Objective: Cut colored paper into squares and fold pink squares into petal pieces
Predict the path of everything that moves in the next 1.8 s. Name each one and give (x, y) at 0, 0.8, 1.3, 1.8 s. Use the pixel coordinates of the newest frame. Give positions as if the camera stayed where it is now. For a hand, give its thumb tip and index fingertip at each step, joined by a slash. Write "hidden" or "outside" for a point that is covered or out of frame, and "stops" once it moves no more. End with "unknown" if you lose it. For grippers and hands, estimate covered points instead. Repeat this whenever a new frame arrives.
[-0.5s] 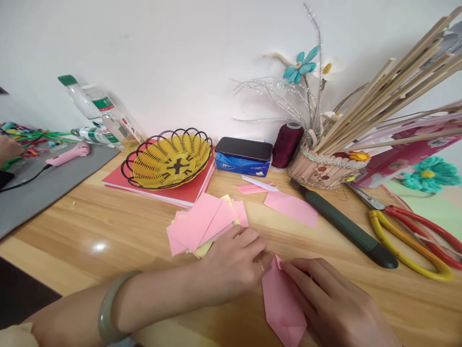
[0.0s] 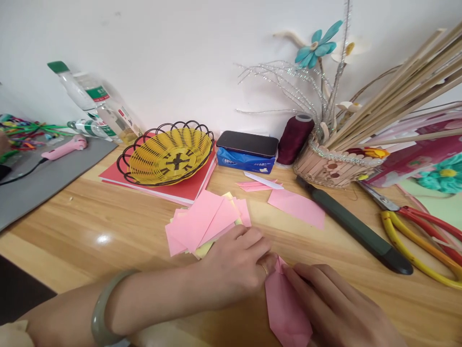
left hand: (275, 260)/(263, 264) (276, 275)/(274, 273) (275, 281)/(276, 277) (275, 281)/(280, 273)
right hand: (310, 306)/(282, 276) (309, 299)/(276, 271) (302, 281)/(281, 271) (316, 289)/(284, 271)

